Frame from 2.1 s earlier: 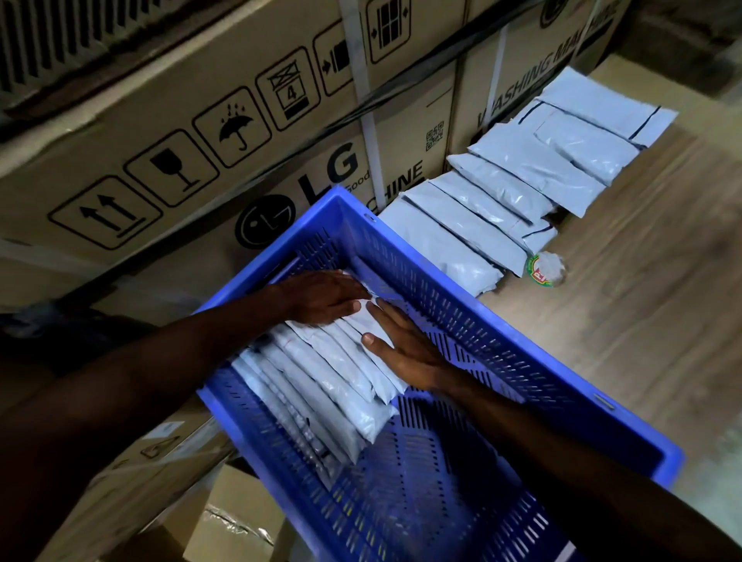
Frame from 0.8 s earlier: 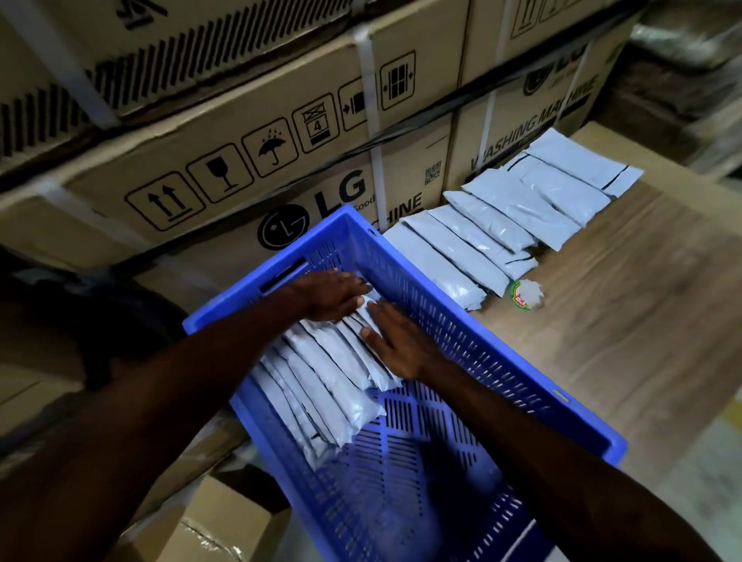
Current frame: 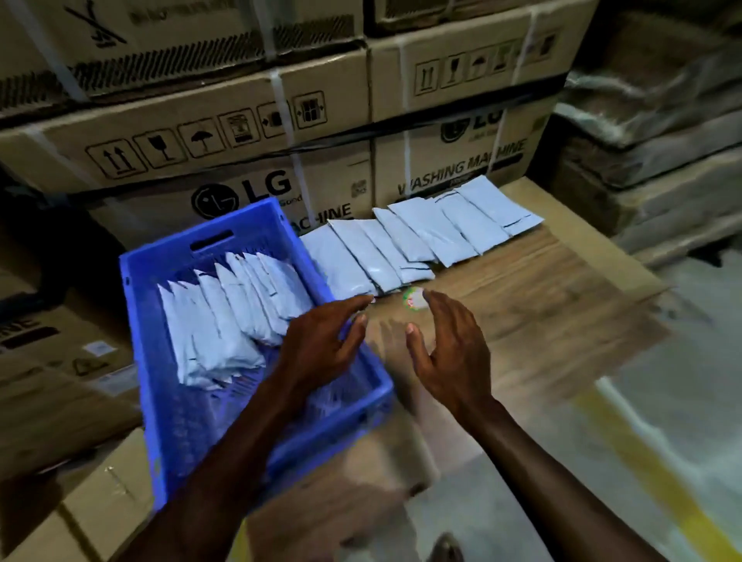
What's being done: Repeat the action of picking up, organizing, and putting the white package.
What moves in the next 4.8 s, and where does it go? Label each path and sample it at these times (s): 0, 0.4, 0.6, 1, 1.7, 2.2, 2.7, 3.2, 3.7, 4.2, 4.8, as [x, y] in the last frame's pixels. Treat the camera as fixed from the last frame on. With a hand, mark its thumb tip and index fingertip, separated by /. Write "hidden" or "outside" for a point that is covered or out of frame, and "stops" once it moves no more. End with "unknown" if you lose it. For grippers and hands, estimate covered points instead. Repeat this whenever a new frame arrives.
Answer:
white package with black stripe: [500, 205] [500, 205] [500, 205] [500, 205] [498, 202] [504, 193] [492, 307] [485, 352] [488, 357] [481, 356] [482, 357]
left hand: [364, 315]/[368, 300] [465, 307]/[462, 286] [477, 281]/[471, 266] [489, 227]/[488, 216] [490, 201]/[493, 193] [502, 189]/[498, 190] [487, 310]/[480, 311] [464, 374]/[451, 359] [459, 373]/[438, 356] [458, 381]/[436, 362] [483, 358]/[466, 337]
right hand: [416, 324]/[428, 294] [503, 312]/[513, 286] [512, 288]/[519, 267] [519, 238]/[528, 227] [497, 213]/[503, 200] [522, 205]/[515, 199] [517, 319]/[502, 303] [502, 354]/[488, 335] [468, 369]/[454, 345] [466, 372]/[448, 350] [494, 352]/[481, 328]

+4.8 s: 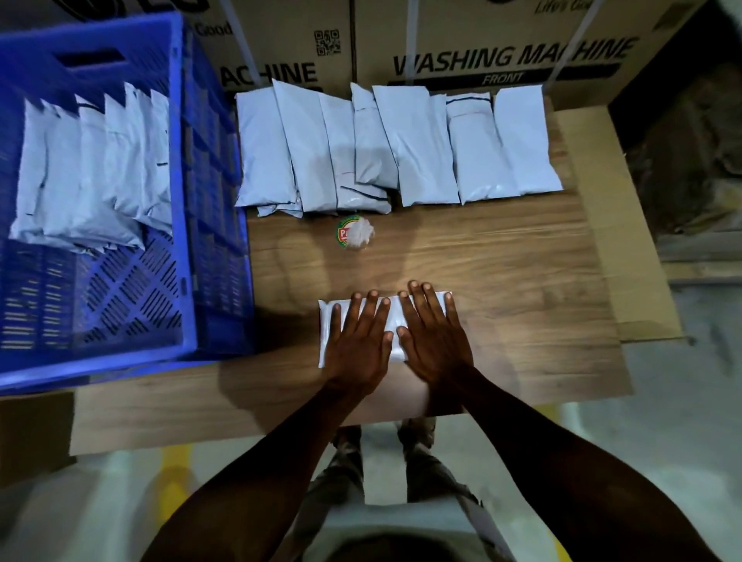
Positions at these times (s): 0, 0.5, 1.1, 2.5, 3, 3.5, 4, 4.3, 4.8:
white package with black stripe: [388, 329] [396, 330] [398, 327] [385, 327] [380, 330] [386, 310] [232, 259] outside outside
left hand: [384, 332]/[381, 300] [389, 330]/[385, 302] [406, 324]/[400, 293] [353, 330]/[347, 300] [361, 354]/[364, 324] [379, 334]/[386, 305] [240, 297]/[234, 244] [22, 270]/[26, 215] outside
right hand: [405, 329]/[409, 295] [413, 327]/[420, 292] [422, 325]/[432, 291] [370, 327]/[381, 296] [384, 357]/[396, 312] [407, 344]/[418, 286] [284, 305]/[305, 219] [75, 280]/[122, 208] outside/[37, 172]

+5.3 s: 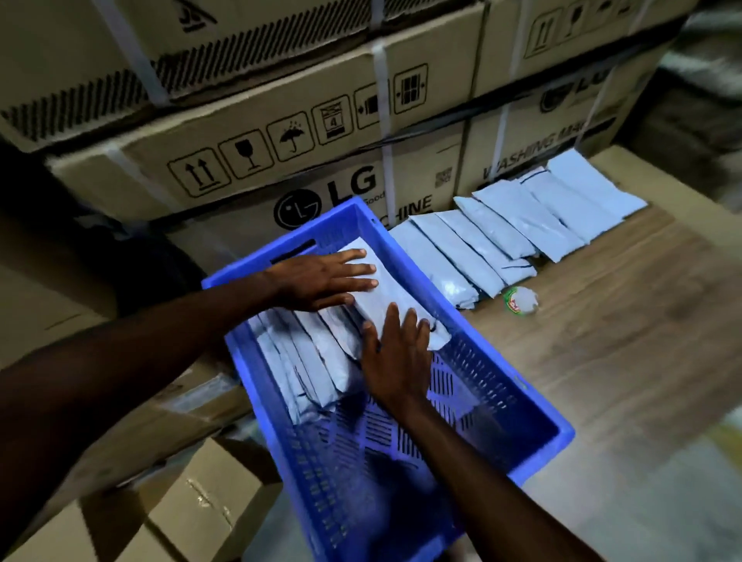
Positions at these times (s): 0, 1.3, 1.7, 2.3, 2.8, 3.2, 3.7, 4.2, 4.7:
white package with black stripe: [388, 295] [385, 309] [382, 316] [376, 318] [374, 321] [373, 315] [374, 309] stops
left hand: [353, 296]/[370, 280] [354, 291]/[367, 275] [363, 283]/[368, 280] [351, 291]/[363, 286] [351, 296]/[361, 291] [351, 293]/[366, 285] [356, 298]/[368, 290] [359, 288]/[370, 283] [360, 283]/[368, 275]
right hand: [370, 325]/[395, 307] [353, 324]/[364, 292] [368, 307]/[379, 280] [356, 316]/[369, 293] [363, 309]/[362, 296] [359, 314]/[363, 298] [367, 328]/[370, 304] [367, 318]/[373, 299] [367, 319]/[380, 301]

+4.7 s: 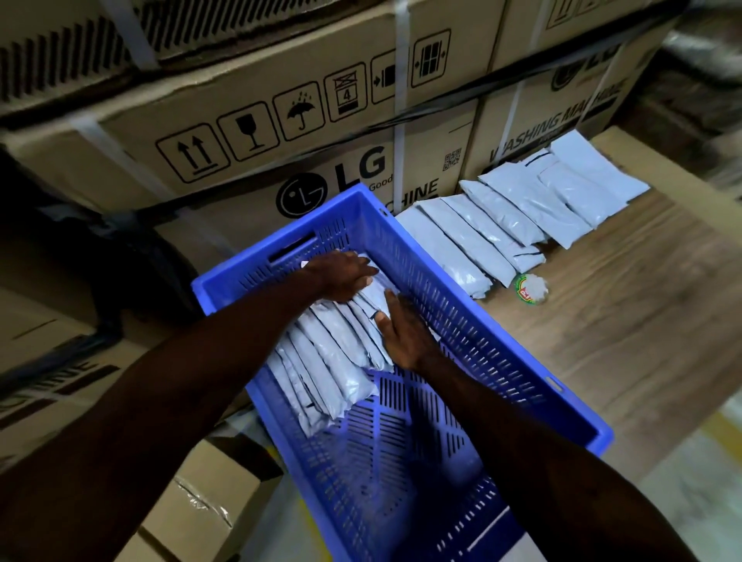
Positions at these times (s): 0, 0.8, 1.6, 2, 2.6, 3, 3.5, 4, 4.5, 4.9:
white package with black stripe: [380, 301] [388, 302] [402, 298] stops
white package with black stripe: [575, 187] [575, 187] [575, 187] [575, 187] [575, 187] [573, 185] [565, 184] [629, 189] [633, 311] [622, 343]
left hand: [369, 275]/[375, 266] [375, 293]/[381, 274] [662, 437]/[637, 401] [680, 363]/[652, 333] [634, 214]/[620, 199] [569, 173]/[576, 160] [570, 168]/[563, 170] [632, 163]/[620, 167] [644, 306]/[629, 303] [631, 348]/[596, 333]
right hand: [379, 314]/[389, 293] [396, 328]/[408, 300] [676, 403]/[666, 359] [676, 337]/[661, 304] [662, 223]/[657, 208] [597, 198]/[588, 188] [591, 193]/[579, 190] [663, 202]/[651, 180] [656, 321]/[632, 287] [650, 348]/[620, 314]

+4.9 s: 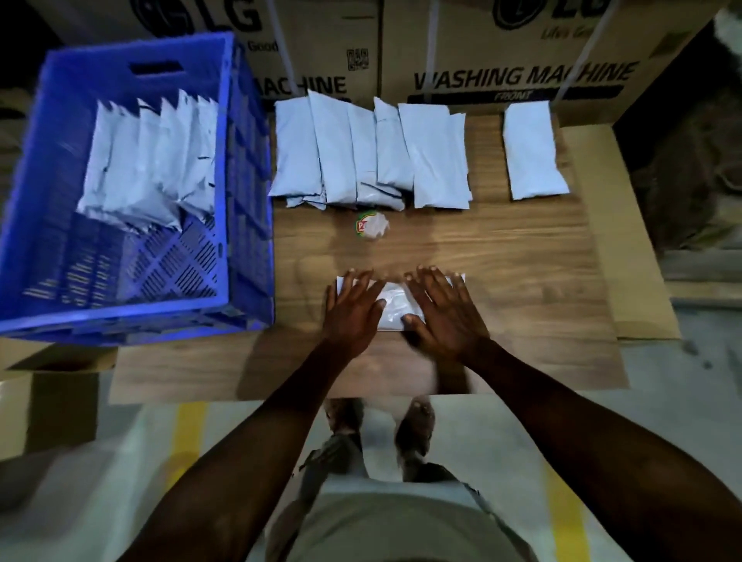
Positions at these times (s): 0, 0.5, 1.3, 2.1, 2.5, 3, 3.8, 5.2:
white package with black stripe: [399, 302] [402, 305] [400, 307] [401, 307] [400, 305] [402, 302] [403, 308] [350, 238]
left hand: [381, 299]/[380, 281] [362, 305]/[361, 280] [366, 309]/[362, 283] [410, 304]/[409, 276] [412, 303]/[408, 277] [385, 295]/[378, 268] [368, 303]/[365, 281] [325, 260]/[335, 213]
right hand: [410, 315]/[413, 278] [381, 304]/[379, 276] [381, 309]/[381, 280] [426, 301]/[432, 274] [425, 303]/[432, 276] [410, 295]/[410, 265] [381, 300]/[384, 274] [350, 261]/[373, 219]

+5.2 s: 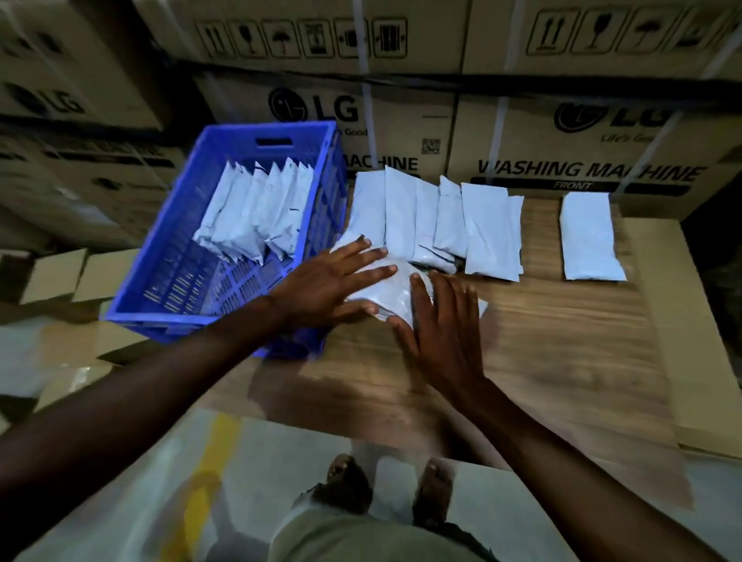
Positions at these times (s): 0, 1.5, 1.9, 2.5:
white package with black stripe: [400, 290] [213, 281] [205, 287] [205, 293]
left hand: [375, 305]/[391, 267] [203, 262]/[239, 267] [202, 269]/[232, 277] [197, 277]/[234, 282]
right hand: [397, 310]/[422, 276] [208, 279]/[238, 291] [191, 297]/[226, 295] [198, 305]/[227, 301]

